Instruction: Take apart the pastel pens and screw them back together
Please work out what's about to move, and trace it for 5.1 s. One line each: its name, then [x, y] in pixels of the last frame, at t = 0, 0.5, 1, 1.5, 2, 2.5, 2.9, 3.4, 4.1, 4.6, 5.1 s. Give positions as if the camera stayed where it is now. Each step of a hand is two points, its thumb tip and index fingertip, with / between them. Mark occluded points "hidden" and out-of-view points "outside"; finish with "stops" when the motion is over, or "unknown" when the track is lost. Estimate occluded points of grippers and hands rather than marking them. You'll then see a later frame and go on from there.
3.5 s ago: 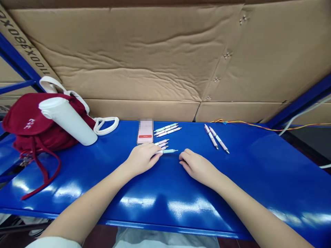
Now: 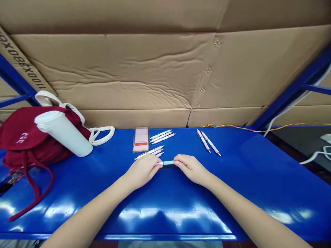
pink and white pen: [204, 141] [202, 138] [172, 160] [164, 168] [161, 167] [163, 168] [163, 171] [165, 168] [164, 170] [161, 170] [160, 167]
left hand: [162, 165]/[162, 165] [155, 160]/[153, 160] [165, 167]/[166, 158] [164, 170]/[162, 170] [162, 168]/[159, 168] [164, 171]/[164, 170] [164, 172]/[163, 172] [164, 171]/[163, 170] [164, 171]/[164, 170] [163, 171]/[160, 169] [163, 169]/[161, 167]
right hand: [174, 162]/[174, 168] [203, 145]/[210, 148] [181, 159]/[181, 164] [173, 170]/[176, 175] [173, 166]/[173, 172] [173, 167]/[173, 172] [173, 173]/[175, 174] [175, 169]/[176, 171] [174, 168]/[173, 171] [179, 168]/[178, 169] [180, 163]/[179, 163]

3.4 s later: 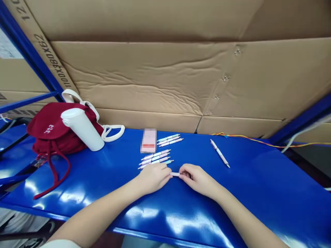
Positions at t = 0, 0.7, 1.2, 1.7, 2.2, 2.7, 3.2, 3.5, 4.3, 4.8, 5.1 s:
pink and white pen: [171, 174] [169, 176] [167, 175] [166, 173] [165, 173] [171, 176] [168, 178] [164, 178] [165, 170] stops
left hand: [170, 176]/[168, 175] [170, 177]/[169, 175] [168, 176]/[165, 174] [168, 174]/[166, 172] [167, 175]/[164, 172] [173, 180]/[172, 179] [172, 185]/[169, 175] [164, 178]/[161, 177] [165, 172]/[163, 169] [166, 176]/[164, 173] [165, 174]/[162, 172]
right hand: [181, 176]/[181, 178] [179, 175]/[178, 178] [185, 175]/[184, 176] [186, 170]/[185, 171] [184, 170]/[184, 171] [176, 181]/[175, 183] [185, 180]/[183, 177] [177, 183]/[176, 186] [186, 169]/[183, 170] [182, 173]/[179, 175] [187, 169]/[182, 166]

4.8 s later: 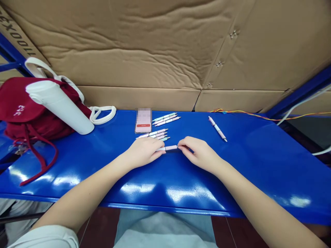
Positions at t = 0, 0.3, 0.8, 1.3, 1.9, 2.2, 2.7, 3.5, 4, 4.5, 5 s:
right hand: [180, 147]/[177, 149] [186, 143]/[180, 141] [183, 146]/[180, 145] [180, 147]/[180, 148] [178, 148]/[176, 149] [179, 147]/[177, 148] [179, 146]/[178, 150] [178, 148]/[178, 154] [176, 149]/[177, 147] [177, 148]/[177, 151] [177, 149]/[176, 151]

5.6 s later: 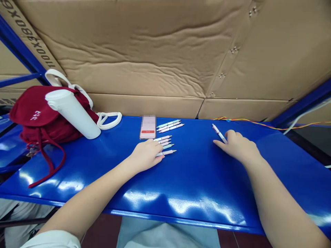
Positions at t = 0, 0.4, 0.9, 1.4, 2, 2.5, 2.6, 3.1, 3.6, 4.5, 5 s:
pink and white pen: [163, 153] [171, 152] stops
pink and white pen: [221, 135] [201, 130] [171, 157] [171, 156] [170, 155] [169, 154] [169, 156] [169, 159] [168, 157] stops
left hand: [164, 154]/[160, 152] [167, 151]/[166, 145] [171, 158]/[168, 157] [170, 158]/[169, 157] [169, 156]/[168, 155] [170, 155]/[167, 154] [170, 157]/[167, 157] [175, 165]/[172, 157] [176, 169]/[173, 165] [168, 157]/[163, 155] [169, 158]/[164, 155]
right hand: [214, 139]/[225, 138] [210, 138]/[209, 140] [183, 157]/[183, 163] [182, 161]/[182, 158] [180, 160]/[179, 156] [188, 156]/[186, 156] [191, 155]/[188, 156] [181, 160]/[180, 160] [188, 163]/[185, 163] [190, 151]/[188, 153] [188, 152]/[185, 154]

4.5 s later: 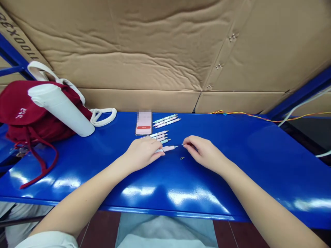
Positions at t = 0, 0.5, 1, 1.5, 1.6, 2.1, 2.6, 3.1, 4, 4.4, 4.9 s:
right hand: [187, 145]/[184, 147] [184, 147]/[181, 149] [182, 150]/[179, 153] [182, 153]/[180, 154] [182, 153]/[180, 153] [182, 158]/[179, 148] [184, 149]/[183, 149] [180, 152]/[179, 153] [177, 154]/[182, 161] [178, 153]/[178, 152] [178, 152]/[177, 151]

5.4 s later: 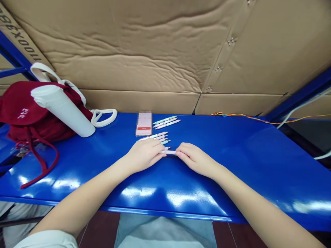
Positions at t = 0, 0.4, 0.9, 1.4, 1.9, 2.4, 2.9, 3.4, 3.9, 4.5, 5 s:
pink and white pen: [167, 148] [167, 148] [167, 148] [163, 149] [159, 150] [165, 151] [165, 153] [164, 150] [164, 150] [163, 147] [160, 155]
pink and white pen: [165, 152] [165, 153] [165, 152] [172, 149] [194, 149] [217, 148] stops
left hand: [165, 154]/[164, 151] [165, 154]/[165, 152] [165, 153]/[164, 152] [169, 160]/[169, 150] [159, 152]/[157, 151] [164, 152]/[163, 150] [166, 155]/[162, 155] [164, 151]/[163, 151] [164, 152]/[164, 151] [163, 150]/[163, 147] [163, 156]/[159, 155]
right hand: [176, 154]/[176, 157] [175, 154]/[176, 159] [177, 153]/[177, 155] [182, 144]/[182, 146] [208, 133]/[211, 134] [177, 151]/[176, 157] [178, 154]/[177, 156] [176, 152]/[176, 152] [177, 151]/[177, 154] [183, 147]/[178, 148] [180, 149]/[179, 146]

